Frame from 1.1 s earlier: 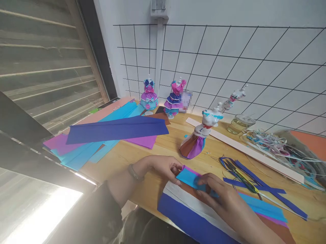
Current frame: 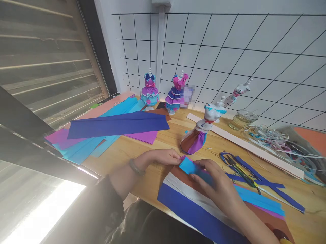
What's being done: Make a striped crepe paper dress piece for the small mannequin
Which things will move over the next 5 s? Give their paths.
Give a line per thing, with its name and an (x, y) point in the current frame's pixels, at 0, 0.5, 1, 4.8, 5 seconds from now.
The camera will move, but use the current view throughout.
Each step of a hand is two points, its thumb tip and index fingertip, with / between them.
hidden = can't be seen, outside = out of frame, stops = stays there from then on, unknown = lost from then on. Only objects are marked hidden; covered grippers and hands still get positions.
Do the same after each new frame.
striped crepe paper sheet: (209, 201) (207, 193) (214, 187) (247, 176) (240, 184)
left hand: (189, 163)/(173, 163) (188, 159)/(172, 158) (184, 177)/(185, 174) (182, 150)/(186, 144) (177, 148)/(181, 141)
right hand: (194, 175)/(193, 167) (196, 167)/(198, 172) (222, 163)/(227, 163) outside outside

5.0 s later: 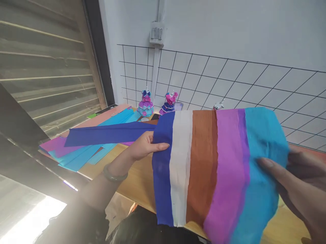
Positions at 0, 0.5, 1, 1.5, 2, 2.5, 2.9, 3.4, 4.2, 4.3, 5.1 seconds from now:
striped crepe paper sheet: (211, 169) (147, 162) (138, 180) (150, 187) (146, 182) (140, 180) (133, 168) (132, 162) (132, 161) (133, 161) (128, 163)
small mannequin with striped skirt: hidden (191, 136) (191, 136) (191, 136) (191, 136) (191, 136) (191, 136) (191, 136) (191, 136) (191, 136) (198, 126)
left hand: (169, 147)/(172, 142) (148, 134)/(151, 133) (156, 163)/(157, 163) (149, 158)/(153, 156) (139, 154)/(140, 152) (132, 152)/(131, 150) (127, 146)/(126, 144) (126, 145)/(124, 144) (126, 145)/(122, 144) (127, 144)/(124, 144) (127, 140)/(127, 143)
right hand: (257, 158)/(257, 150) (195, 186)/(192, 172) (175, 167)/(173, 160) (182, 169)/(180, 170) (187, 167)/(185, 173) (181, 175)/(179, 173) (172, 183)/(171, 174) (177, 171)/(179, 165) (191, 158)/(192, 159) (195, 152)/(197, 150) (196, 123)/(196, 123)

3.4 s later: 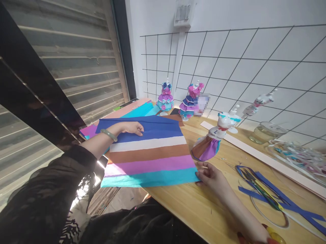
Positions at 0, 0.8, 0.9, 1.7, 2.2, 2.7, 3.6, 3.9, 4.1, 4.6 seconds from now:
striped crepe paper sheet: (148, 155) (148, 153) (149, 153) (144, 155) (145, 155) (145, 156) (155, 155) (158, 153) (158, 152) (159, 150)
small mannequin with striped skirt: (216, 135) (216, 135) (216, 135) (228, 123) (237, 124) stops
yellow and black thread snips: (261, 190) (261, 190) (261, 190) (261, 190) (261, 190) (261, 190) (252, 180) (262, 183) (269, 185) (278, 188)
narrow blue paper strip: (280, 204) (280, 204) (280, 204) (280, 204) (280, 204) (280, 204) (280, 204) (280, 204) (268, 200) (282, 206)
narrow blue paper strip: (289, 203) (289, 203) (289, 203) (289, 203) (289, 203) (289, 203) (289, 203) (289, 203) (268, 181) (272, 184)
left hand: (143, 137)/(141, 136) (143, 137)/(140, 136) (144, 136)/(142, 136) (144, 132)/(145, 135) (143, 135)/(144, 134) (144, 135)/(144, 135) (161, 136)/(156, 136) (163, 133)/(159, 134) stops
right hand: (195, 172)/(198, 166) (214, 161)/(215, 162) (220, 155)/(223, 153) (226, 120)/(226, 120) (234, 120)/(238, 125) unknown

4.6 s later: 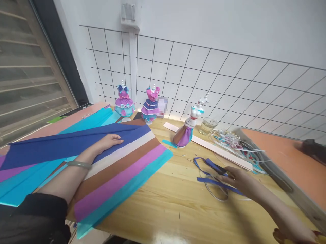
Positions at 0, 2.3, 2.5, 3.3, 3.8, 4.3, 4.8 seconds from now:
striped crepe paper sheet: (122, 166) (140, 175) (137, 180) (138, 191) (153, 174) (153, 170) (152, 158)
yellow and black thread snips: (220, 171) (209, 193) stops
narrow blue paper strip: (216, 167) (220, 176) stops
left hand: (125, 142)/(121, 143) (143, 214)/(150, 200) (132, 211)/(142, 196) (107, 229)/(122, 214) (119, 190)/(133, 185) (121, 199)/(133, 195) (125, 183)/(124, 189)

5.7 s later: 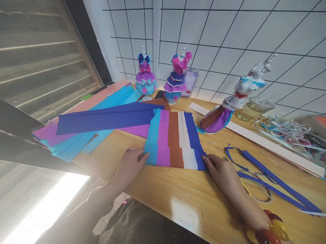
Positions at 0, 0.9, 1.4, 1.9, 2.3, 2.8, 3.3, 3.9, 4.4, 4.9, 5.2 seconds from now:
left hand: (148, 153)/(140, 163) (146, 153)/(147, 147) (146, 153)/(147, 142) (145, 152)/(145, 141) (144, 153)/(146, 142) (157, 154)/(159, 141) (165, 150)/(166, 147) (156, 154)/(157, 139) (151, 158)/(153, 145) stops
right hand: (203, 157)/(203, 163) (203, 157)/(204, 161) (202, 157)/(208, 148) (202, 157)/(208, 149) (203, 158)/(208, 150) stops

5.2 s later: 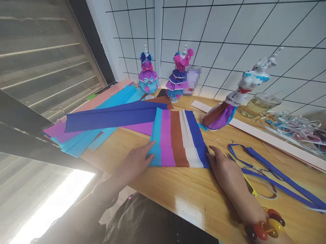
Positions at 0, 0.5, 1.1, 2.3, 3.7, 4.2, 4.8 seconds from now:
left hand: (153, 154)/(155, 141) (152, 155)/(154, 143) (152, 157)/(153, 144) (159, 168)/(171, 166) (159, 178)/(168, 168) stops
right hand: (209, 155)/(210, 148) (208, 157)/(210, 150) (208, 158)/(209, 156) (208, 161)/(203, 152) (201, 190)/(202, 168) (168, 194)/(169, 166) (201, 189)/(202, 166)

